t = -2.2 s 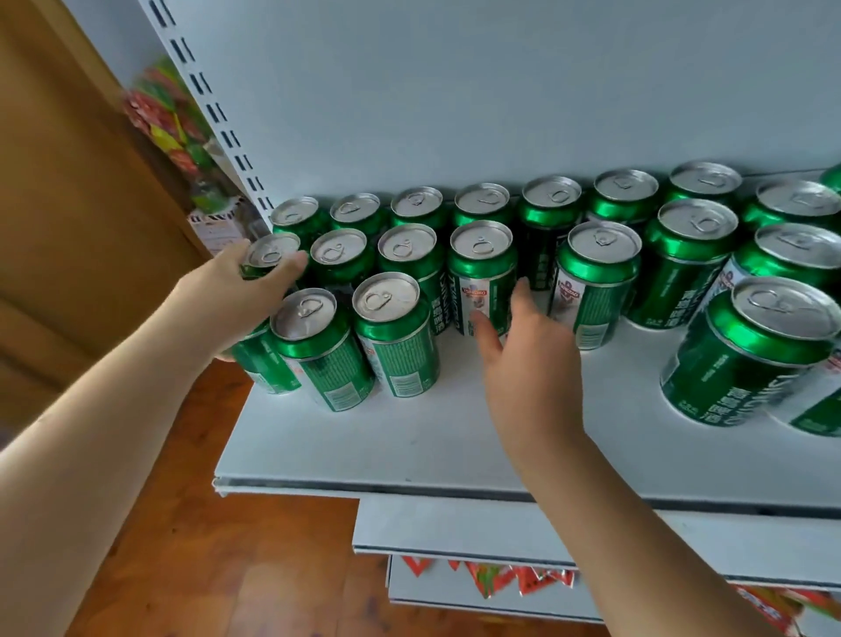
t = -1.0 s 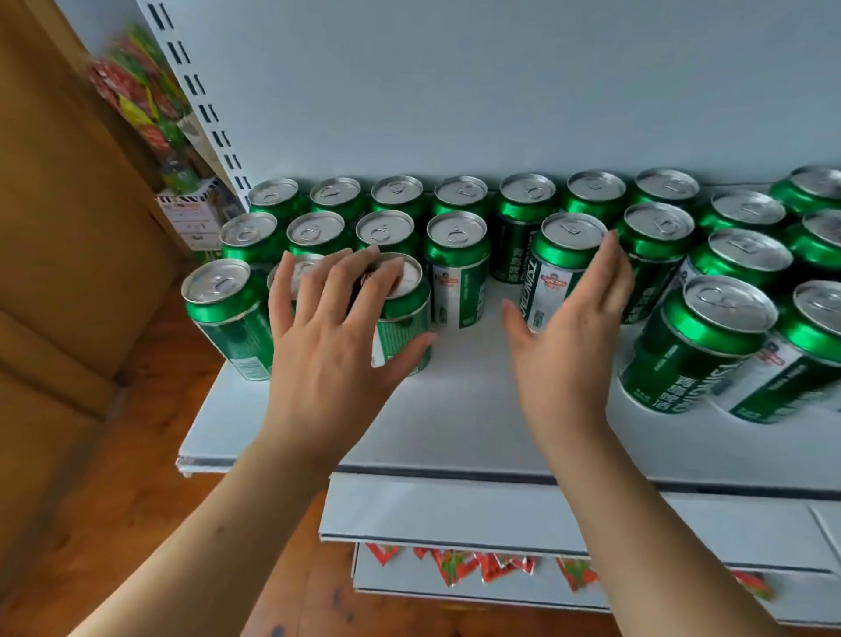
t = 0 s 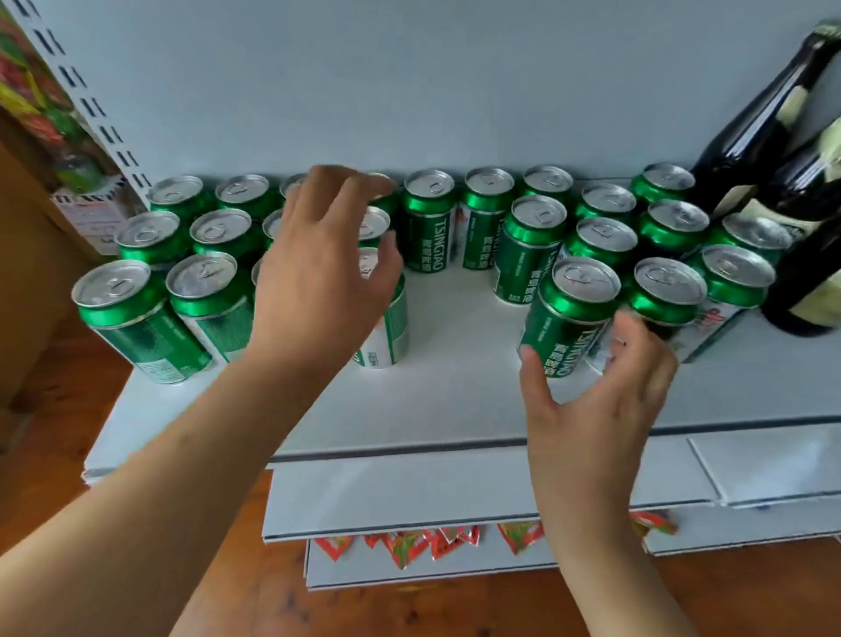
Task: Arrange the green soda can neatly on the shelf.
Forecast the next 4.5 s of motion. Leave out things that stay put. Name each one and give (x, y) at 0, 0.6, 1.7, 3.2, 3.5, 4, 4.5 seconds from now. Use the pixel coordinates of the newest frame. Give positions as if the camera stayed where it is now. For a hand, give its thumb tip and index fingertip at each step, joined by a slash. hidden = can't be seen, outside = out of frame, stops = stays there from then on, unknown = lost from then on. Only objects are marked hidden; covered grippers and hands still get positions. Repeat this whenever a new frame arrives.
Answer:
green Tsingtao can: (568, 317) (433, 269) (431, 236) stops
green Tsingtao can: (716, 299) (716, 299) (716, 299) (668, 306) (585, 299) stops
green Tsingtao can: (605, 208) (605, 208) (605, 208) (605, 208) (605, 208) (594, 224) (565, 226)
green Tsingtao can: (671, 232) (671, 232) (671, 232) (671, 232) (671, 232) (671, 232) (658, 254)
left hand: (383, 236)/(385, 188) (407, 236)/(401, 207) (393, 417)/(390, 382) (608, 374)/(553, 328) (588, 331)/(469, 317) (583, 341)/(475, 317) (576, 350)/(491, 317)
right hand: (535, 350)/(620, 315) (414, 308)/(454, 264) (464, 312)/(527, 270) (641, 318)/(687, 291) (594, 293)/(587, 264) (591, 256)/(591, 207) (663, 276)/(636, 215)

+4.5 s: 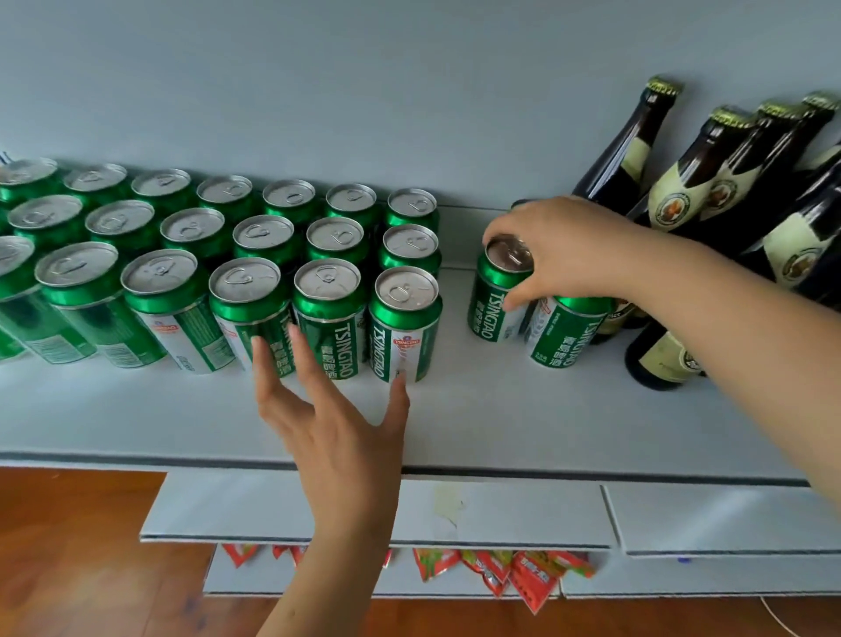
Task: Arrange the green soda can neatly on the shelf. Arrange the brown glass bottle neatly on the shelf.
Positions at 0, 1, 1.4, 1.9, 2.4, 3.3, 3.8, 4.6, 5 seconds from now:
green Tsingtao can: (501, 289) (472, 223) (472, 223) (472, 223) (472, 223) (472, 223) (472, 223) hidden hidden
green Tsingtao can: hidden (518, 254) (485, 266) (469, 257) (469, 257) (469, 257) (469, 257) hidden hidden
green Tsingtao can: (568, 328) (489, 368) (471, 344) (469, 328) stops
brown glass beer bottle: (683, 343) (683, 343) (683, 343) (683, 343) (683, 343) (717, 279) (576, 257) (590, 277) (584, 276)
brown glass beer bottle: (677, 217) (677, 217) (677, 217) (677, 217) (677, 217) (677, 217) (677, 217) (621, 235) hidden
left hand: (397, 377)/(299, 334) (514, 405)/(459, 384) (488, 389)/(424, 378) (463, 373)/(423, 375) (512, 469)/(490, 431) (755, 349)/(680, 303) (609, 344)/(553, 284) (615, 354)/(591, 309) (602, 350)/(585, 317)
right hand: (498, 312)/(488, 248) (514, 259)/(525, 202) (472, 290)/(484, 237) (470, 257)/(507, 260) (690, 281)/(726, 255) (804, 375)/(794, 330) (652, 306)/(650, 267) (662, 252)/(608, 246) (631, 228)/(582, 259)

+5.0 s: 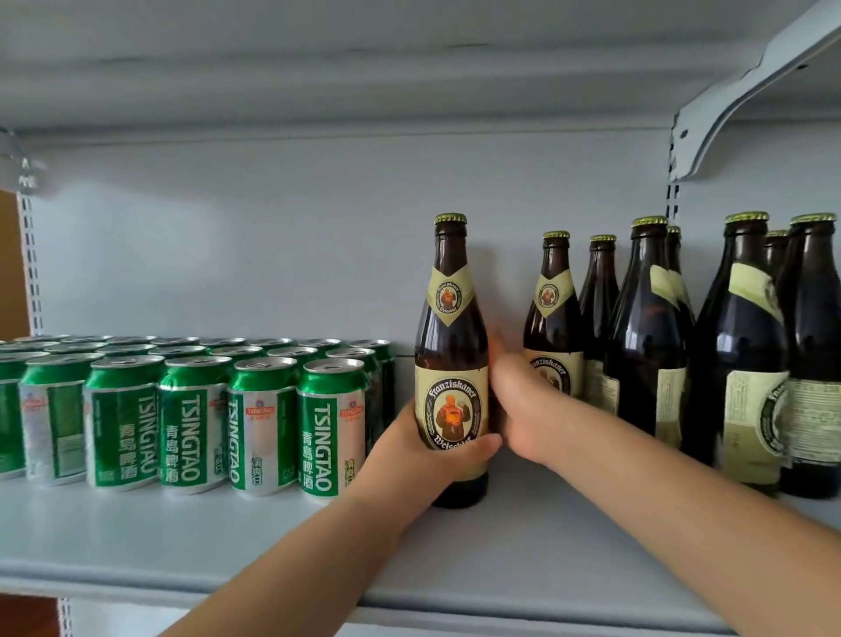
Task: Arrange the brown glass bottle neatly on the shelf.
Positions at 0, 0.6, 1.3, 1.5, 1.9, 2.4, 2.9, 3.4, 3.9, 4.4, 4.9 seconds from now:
brown glass beer bottle: (645, 341) (644, 361) (591, 365) (563, 369) (555, 370) (563, 378) (528, 361) (502, 306) stops
brown glass beer bottle: (553, 328) (553, 328) (553, 328) (541, 325) (513, 317) (508, 315) (508, 315) hidden hidden hidden hidden
brown glass beer bottle: (740, 355) (740, 355) (740, 355) (740, 355) (740, 355) (740, 355) (740, 355) (740, 355) (692, 371) (529, 372) (550, 378)
brown glass beer bottle: (810, 393) (810, 393) (810, 393) (810, 393) (810, 393) (810, 393) (810, 393) (810, 393) (810, 393) (810, 393) (724, 379)
left hand: (491, 448)/(469, 416) (517, 409)/(419, 328) (633, 434)/(563, 399) (600, 428)/(542, 401) (583, 428)/(535, 404) (542, 398)/(530, 393) (484, 437)/(444, 376) (478, 435)/(441, 392) (479, 444)/(445, 403) (471, 430)/(450, 398) (672, 423)/(669, 383)
right hand: (484, 324)/(455, 360) (541, 340)/(544, 321) (560, 270)/(624, 314) (626, 284)/(631, 331) (547, 354)/(543, 365) (612, 336)/(592, 361) (499, 414)/(506, 399) (739, 345)/(800, 299) (641, 414)/(711, 384) (472, 412)/(555, 359) (650, 365)/(689, 360)

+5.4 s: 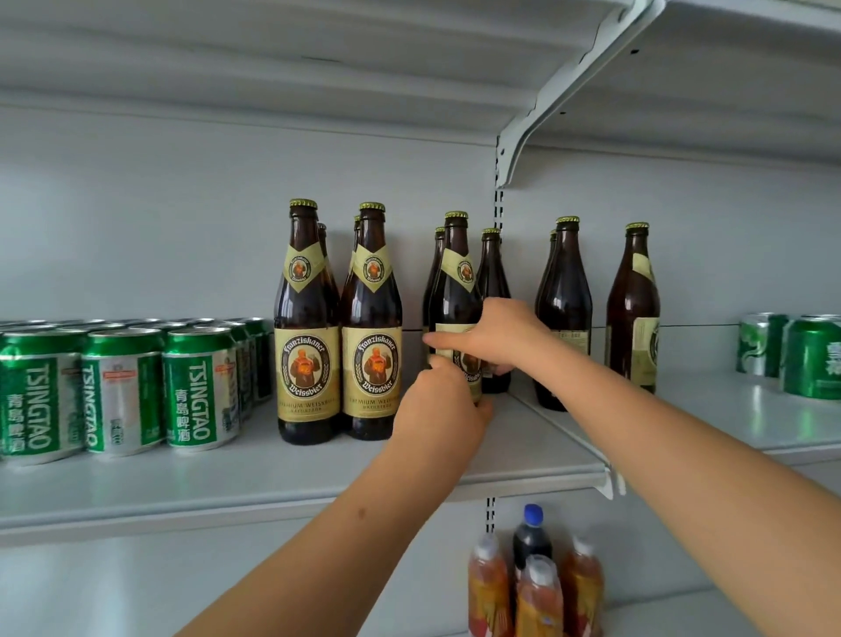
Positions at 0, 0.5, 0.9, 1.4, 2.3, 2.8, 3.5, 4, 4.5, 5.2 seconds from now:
brown glass beer bottle: (455, 315) (445, 323) (419, 319) (410, 314) (410, 315) (410, 315) (410, 315) (410, 315) hidden hidden
brown glass beer bottle: (435, 289) (435, 289) (435, 289) (435, 289) (449, 315) (449, 315) (424, 324) (411, 322) (441, 308) (441, 308)
brown glass beer bottle: (564, 309) (564, 309) (564, 309) (564, 309) (564, 309) (564, 309) (564, 309) (564, 309) (563, 320) (497, 327)
left hand: (481, 397)/(438, 367) (356, 349)/(263, 275) (373, 368)/(274, 286) (379, 371)/(280, 287) (381, 385)/(276, 295) (380, 386)/(274, 296) (378, 384)/(267, 302) (379, 380)/(271, 293) (559, 387)/(526, 367) (498, 372)/(474, 346)
right hand: (415, 337)/(467, 339) (428, 345)/(436, 329) (404, 362)/(430, 355) (398, 354)/(427, 352) (442, 358)/(470, 341) (436, 361)/(475, 339) (417, 392)/(422, 368) (412, 368)/(447, 343) (545, 344)/(556, 329) (474, 325)/(481, 314)

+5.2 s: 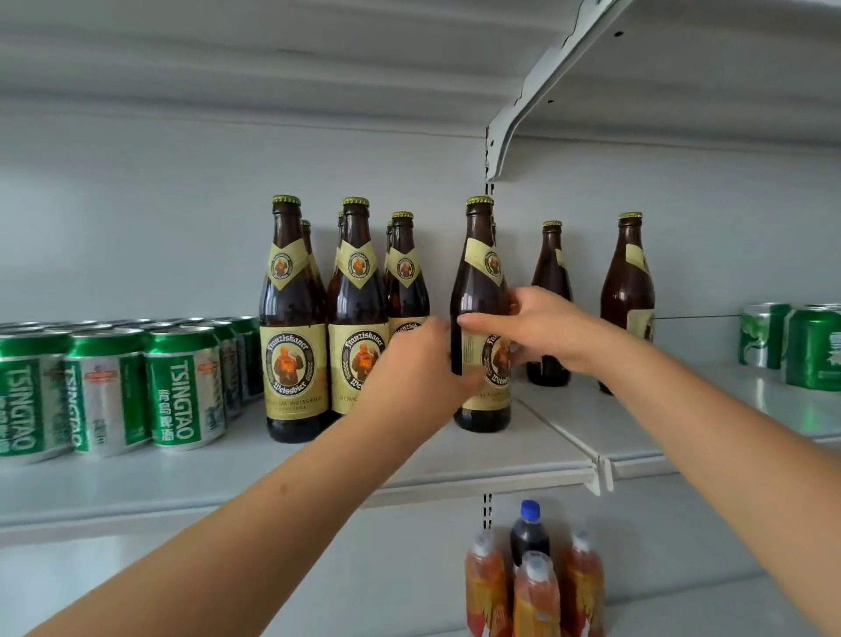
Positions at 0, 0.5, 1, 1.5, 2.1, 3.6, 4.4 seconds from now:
brown glass beer bottle: (481, 322) (422, 324) stops
brown glass beer bottle: (484, 300) (484, 300) (484, 300) (477, 312) (472, 315) (438, 254) (438, 254)
brown glass beer bottle: (628, 299) (628, 299) (628, 299) (628, 299) (628, 299) (594, 315) (472, 315)
left hand: (482, 367)/(459, 341) (382, 381)/(343, 279) (456, 327)/(450, 286) (421, 330)/(419, 288) (437, 338)/(422, 273) (607, 395)/(578, 373) (435, 370)/(437, 294)
right hand: (458, 320)/(468, 309) (389, 314)/(432, 335) (504, 301)/(516, 303) (465, 307)/(498, 305) (440, 333)/(455, 317) (548, 319)/(574, 301) (456, 343)/(472, 296)

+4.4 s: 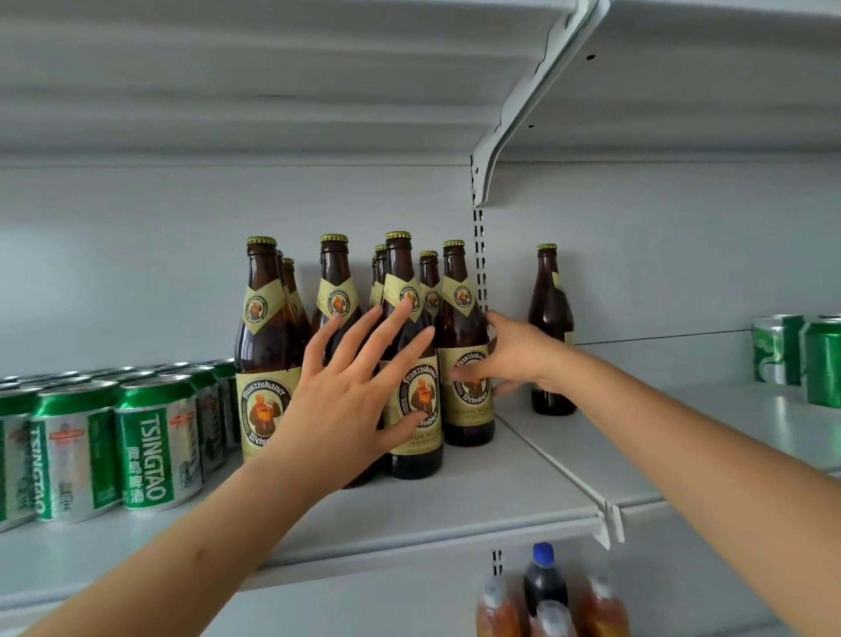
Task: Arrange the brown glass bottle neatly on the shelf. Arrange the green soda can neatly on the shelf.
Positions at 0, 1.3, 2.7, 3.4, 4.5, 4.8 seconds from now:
brown glass beer bottle: (463, 348) (444, 315) stops
brown glass beer bottle: (551, 328) (523, 353) (458, 357) hidden (460, 328) (460, 328)
green Snow beer can: (839, 362) (839, 362) (839, 362) (839, 362) (597, 355) (538, 364)
green Snow beer can: outside outside hidden hidden (683, 327) (608, 339)
left hand: (424, 410)/(422, 328) (410, 374)/(356, 293) (325, 421)/(229, 358) (768, 343)/(763, 319) (631, 387)/(588, 374) (560, 389)/(518, 370)
right hand: (448, 378)/(464, 326) (479, 364)/(513, 332) (404, 395)/(474, 337) outside/(840, 256) (654, 364)/(666, 350) (582, 364)/(590, 357)

